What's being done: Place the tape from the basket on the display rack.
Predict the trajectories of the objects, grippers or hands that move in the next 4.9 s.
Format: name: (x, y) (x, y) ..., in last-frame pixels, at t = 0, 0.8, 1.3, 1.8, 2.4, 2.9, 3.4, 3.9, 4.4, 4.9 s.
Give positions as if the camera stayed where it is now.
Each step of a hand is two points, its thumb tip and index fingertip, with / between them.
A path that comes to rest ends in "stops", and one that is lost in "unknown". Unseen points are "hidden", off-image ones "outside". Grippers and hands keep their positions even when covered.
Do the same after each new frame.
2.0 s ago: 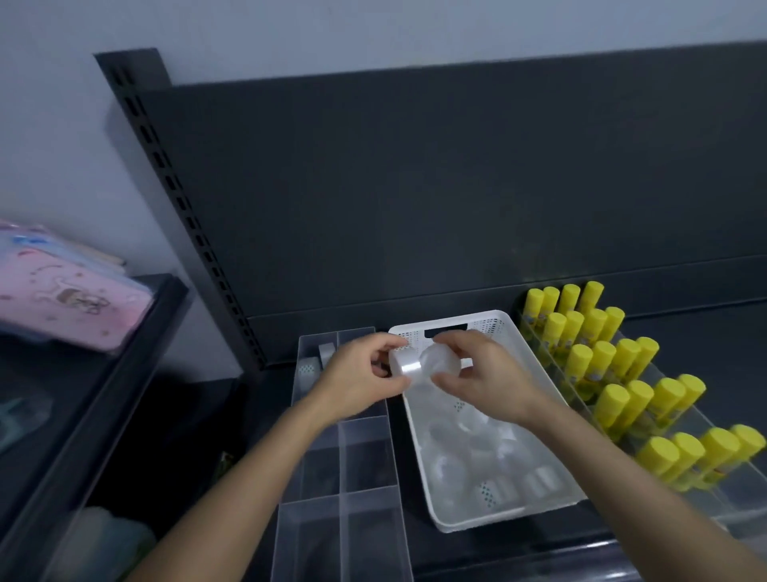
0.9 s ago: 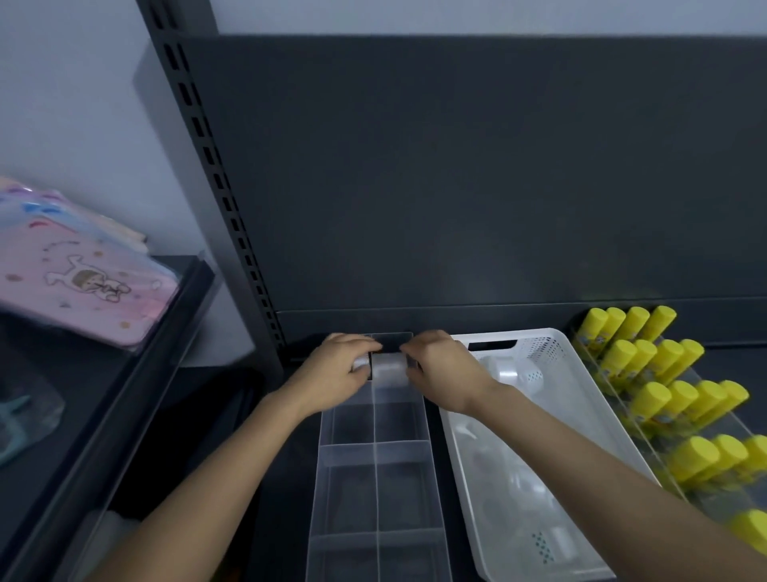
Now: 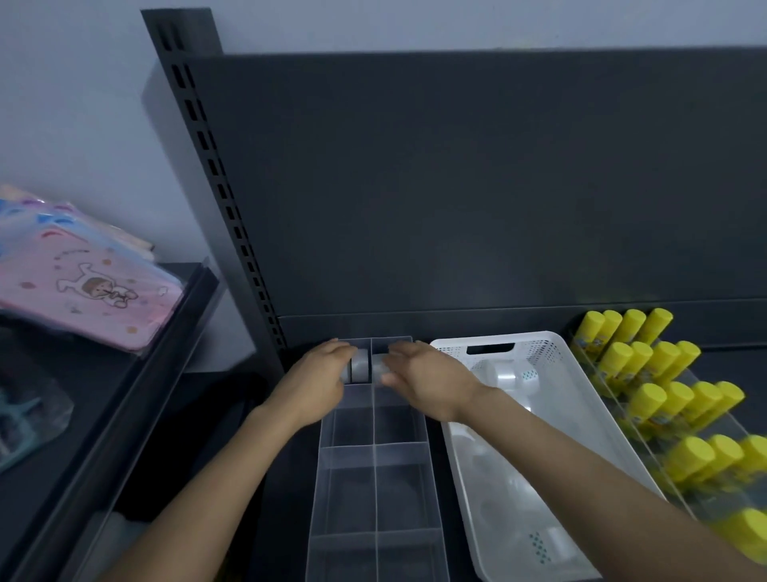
clear tape roll: hidden hidden (505, 422) (502, 396) (345, 394) (340, 410) stops
clear tape roll: hidden hidden (520, 400) (537, 390) (386, 393) (361, 409) stops
left hand: (330, 367)/(356, 336) (508, 432)/(488, 418) (513, 441)/(492, 418) (505, 411)/(499, 388) (353, 412)/(351, 378) (347, 422)/(349, 385) (342, 413)/(347, 379) (473, 447)/(482, 425) (524, 494)/(522, 470) (507, 439)/(506, 401)
right hand: (383, 371)/(389, 365) (530, 421)/(516, 390) (523, 417)/(527, 380) (529, 395)/(536, 359) (376, 407)/(380, 375) (349, 420)/(342, 390) (365, 412)/(352, 382) (520, 425)/(513, 400) (532, 453)/(534, 432) (522, 461)/(529, 419)

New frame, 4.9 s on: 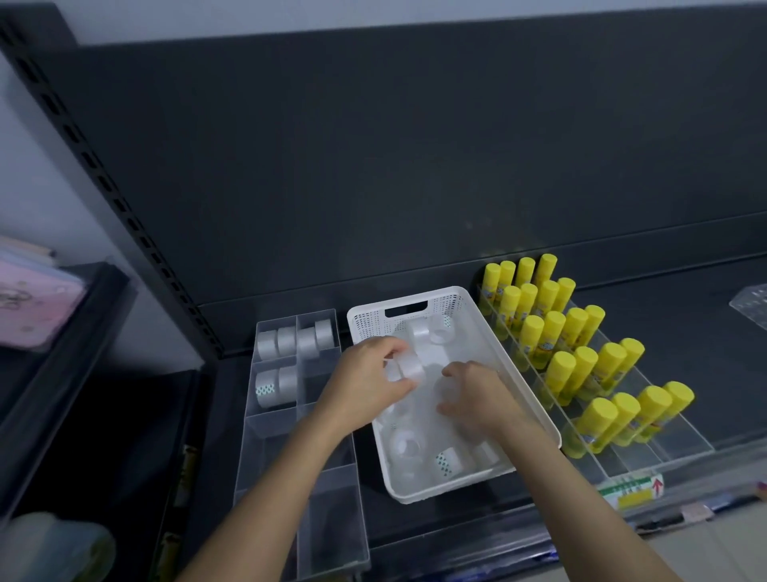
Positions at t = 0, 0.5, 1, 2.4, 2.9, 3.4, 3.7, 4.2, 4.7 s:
clear tape roll: (405, 366) (306, 351) (305, 368) (307, 375) stops
clear tape roll: (448, 390) (387, 352) (326, 372) stops
clear tape roll: hidden hidden hidden (418, 329) (416, 337) (334, 339) (256, 409) (257, 439) (250, 443)
clear tape roll: hidden hidden hidden (433, 318) (431, 341) (354, 375) (288, 413) (256, 441) (255, 452)
left hand: (412, 380)/(410, 348) (318, 363)/(312, 333) (307, 378)/(308, 348) (411, 341)/(412, 322) (420, 355)/(405, 325) (361, 356)/(345, 311) (285, 428)/(274, 369) (282, 462)/(270, 405) (277, 448)/(268, 400)
right hand: (436, 401)/(443, 366) (375, 370)/(382, 338) (333, 375)/(325, 363) (446, 337)/(435, 316) (427, 357)/(428, 335) (360, 362)/(356, 355) (298, 417)/(294, 372) (275, 446)/(264, 411) (288, 420)/(277, 388)

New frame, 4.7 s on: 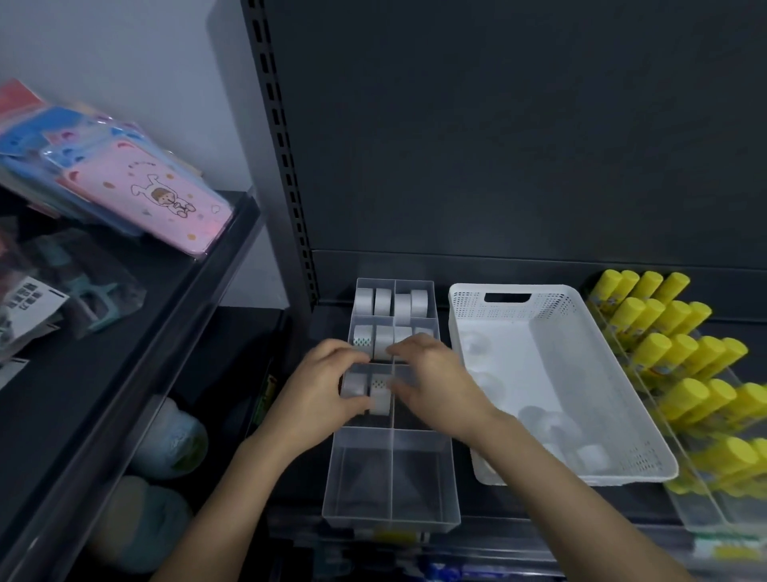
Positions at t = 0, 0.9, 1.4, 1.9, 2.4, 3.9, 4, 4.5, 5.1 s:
clear tape roll: (540, 455) (539, 450) (494, 351) (414, 369) (405, 385) (413, 395) stops
clear tape roll: hidden hidden hidden (543, 392) (499, 383) hidden hidden (429, 399) (426, 401)
clear tape roll: hidden hidden hidden (536, 362) (474, 354) (458, 380) (460, 381) (381, 422) (347, 455)
left hand: (375, 398)/(371, 351) (522, 450)/(561, 444) (506, 375)/(505, 337) (432, 395)/(433, 355) (413, 401)/(415, 362) (467, 402)/(473, 345) (469, 407)/(474, 350) (396, 456)/(399, 400) (353, 477)/(356, 426)
right hand: (390, 375)/(382, 343) (559, 430)/(553, 396) (530, 427)/(538, 397) (533, 358)/(527, 356) (477, 350)/(479, 355) (442, 324)/(432, 307) (456, 314)/(431, 306) (423, 383)/(414, 364) (409, 416)/(401, 405)

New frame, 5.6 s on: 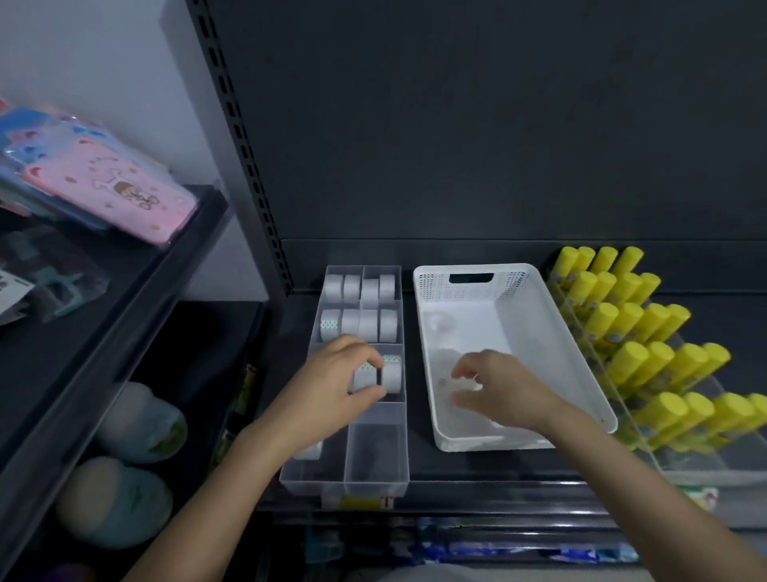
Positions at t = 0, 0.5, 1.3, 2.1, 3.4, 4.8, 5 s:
clear tape roll: (440, 325) (433, 321) (426, 289) (389, 332) (329, 436) hidden (332, 433)
clear tape roll: hidden (493, 378) (444, 311) (441, 315) (362, 436) stops
clear tape roll: hidden hidden hidden (459, 307) (382, 437) (389, 442) (389, 442)
left hand: (386, 387)/(388, 365) (450, 364)/(454, 346) (426, 295)/(429, 258) (405, 346)/(385, 308) (331, 448)/(331, 403) (395, 363)/(385, 328) (452, 352)/(444, 336)
right hand: (448, 391)/(451, 371) (495, 386)/(496, 366) (447, 318)/(439, 291) (436, 327)/(447, 295) (362, 457)/(364, 402) (480, 375)/(480, 353) (535, 358)/(541, 330)

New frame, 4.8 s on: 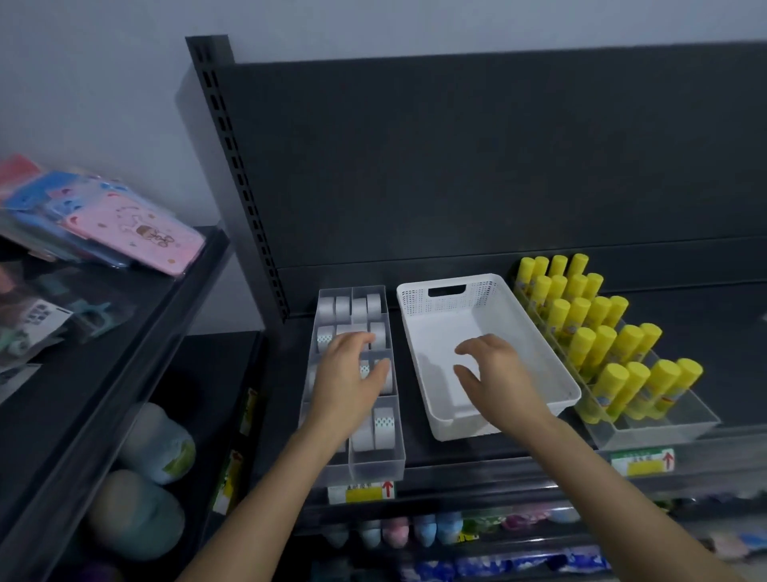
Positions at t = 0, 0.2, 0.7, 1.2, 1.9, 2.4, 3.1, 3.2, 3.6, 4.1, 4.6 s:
white rectangular plastic basket: (477, 353) (477, 353) (472, 353) (483, 303) (696, 306) outside outside outside outside outside outside
left hand: (385, 357)/(375, 330) (433, 345)/(424, 332) (428, 356)/(424, 351) (434, 308)/(429, 296) (618, 302)/(630, 261) outside outside outside outside outside outside
right hand: (458, 363)/(457, 346) (503, 347)/(507, 324) (536, 345)/(535, 342) (557, 300)/(564, 291) outside outside outside outside outside outside outside

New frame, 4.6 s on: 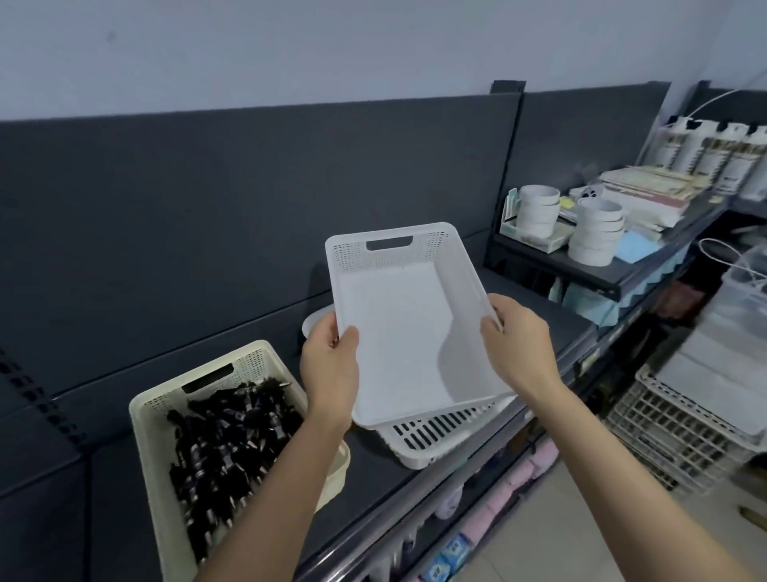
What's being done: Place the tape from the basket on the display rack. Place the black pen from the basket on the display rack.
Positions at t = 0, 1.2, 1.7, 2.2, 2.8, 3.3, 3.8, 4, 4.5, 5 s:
white rectangular plastic basket: (413, 324) (402, 358) (407, 355) (407, 355) (407, 355) (407, 355) (407, 355) (407, 355) hidden hidden
cream basket of black pens: (228, 454) (228, 454) (228, 454) (249, 450) (252, 451) (210, 464) (95, 563) outside outside outside
left hand: (350, 331)/(366, 321) (378, 346)/(360, 340) (341, 356)/(334, 343) (186, 422)/(169, 411) (162, 475)/(176, 461) (102, 507)/(109, 474) outside outside unknown
right hand: (495, 318)/(480, 325) (461, 329)/(470, 332) (399, 335)/(386, 316) (293, 388)/(300, 389) (290, 413)/(279, 418) (258, 419)/(230, 417) (154, 493)/(111, 511) (80, 541)/(23, 570) outside unknown

